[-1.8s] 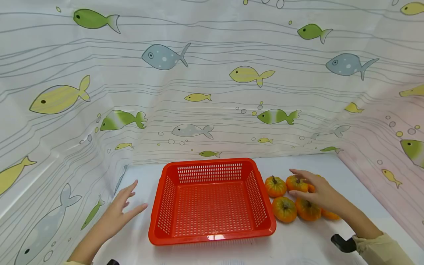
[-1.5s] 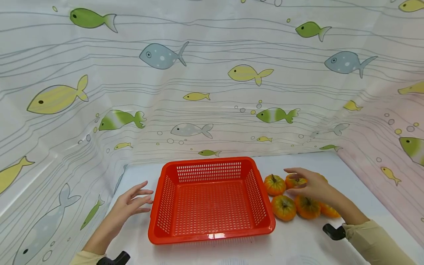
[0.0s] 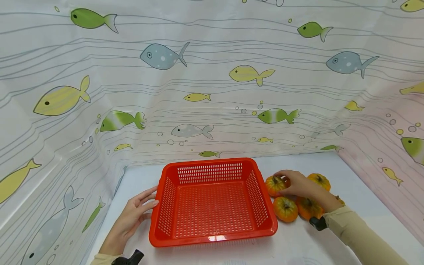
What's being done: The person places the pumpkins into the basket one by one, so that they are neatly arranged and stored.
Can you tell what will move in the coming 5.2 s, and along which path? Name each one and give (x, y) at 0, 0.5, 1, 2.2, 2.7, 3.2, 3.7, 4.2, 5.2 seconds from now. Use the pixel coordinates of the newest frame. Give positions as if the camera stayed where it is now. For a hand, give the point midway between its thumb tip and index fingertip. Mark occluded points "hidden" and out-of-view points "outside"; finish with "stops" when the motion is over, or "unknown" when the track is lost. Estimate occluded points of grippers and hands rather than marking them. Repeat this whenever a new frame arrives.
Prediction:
small orange pumpkin: (276, 185) (276, 184) (277, 179) (248, 167) (222, 170) (206, 177) (197, 187) (195, 191) (194, 192)
right hand: (271, 186) (272, 185) (275, 178) (247, 167) (219, 170) (201, 177) (191, 186) stops

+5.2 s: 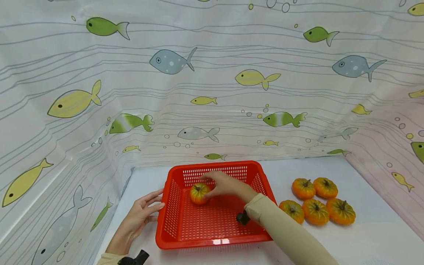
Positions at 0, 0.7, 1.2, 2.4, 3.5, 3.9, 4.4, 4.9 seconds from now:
small orange pumpkin: (303, 189) (303, 189) (303, 189) (303, 189) (299, 187) (298, 186) (296, 183) (291, 175)
right hand: (197, 190) (204, 182) (217, 180) (279, 180) (295, 186) (292, 187) (290, 184) (287, 174)

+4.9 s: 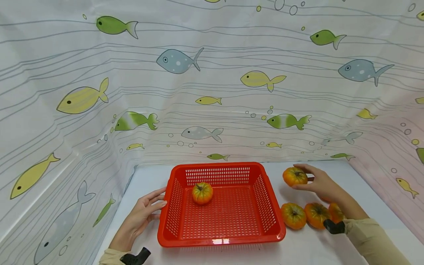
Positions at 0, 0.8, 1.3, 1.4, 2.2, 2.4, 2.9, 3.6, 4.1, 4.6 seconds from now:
small orange pumpkin: (295, 177) (271, 168) (253, 168) (250, 169) (229, 181) (226, 184) (221, 190) stops
right hand: (290, 177) (266, 168) (248, 169) (244, 170) (223, 183) (221, 186) (216, 192) stops

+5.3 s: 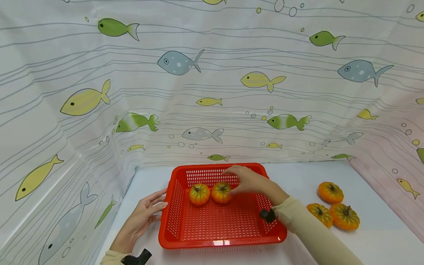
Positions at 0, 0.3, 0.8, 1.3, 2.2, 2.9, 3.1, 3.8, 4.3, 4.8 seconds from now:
small orange pumpkin: (330, 193) (330, 193) (330, 193) (330, 193) (330, 193) (330, 193) (330, 193) (330, 192) (330, 188) (316, 181)
right hand: (221, 185) (226, 182) (234, 178) (253, 175) (294, 176) (318, 184) (321, 187) (326, 190) (325, 187) (310, 181)

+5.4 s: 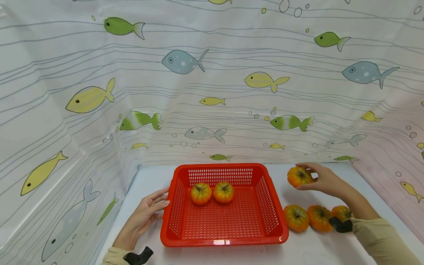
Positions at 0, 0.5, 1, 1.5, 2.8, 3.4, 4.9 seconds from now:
small orange pumpkin: (300, 177) (287, 176) (274, 176) (259, 180) (244, 189) (245, 192) (246, 193)
right hand: (293, 177) (280, 177) (267, 177) (253, 182) (239, 191) (239, 195) (243, 185)

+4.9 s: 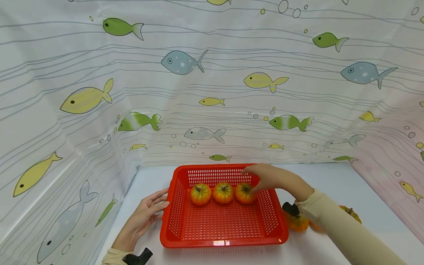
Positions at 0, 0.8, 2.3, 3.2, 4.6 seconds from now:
right hand: (243, 185) (265, 177) (323, 195) (339, 210) (342, 208)

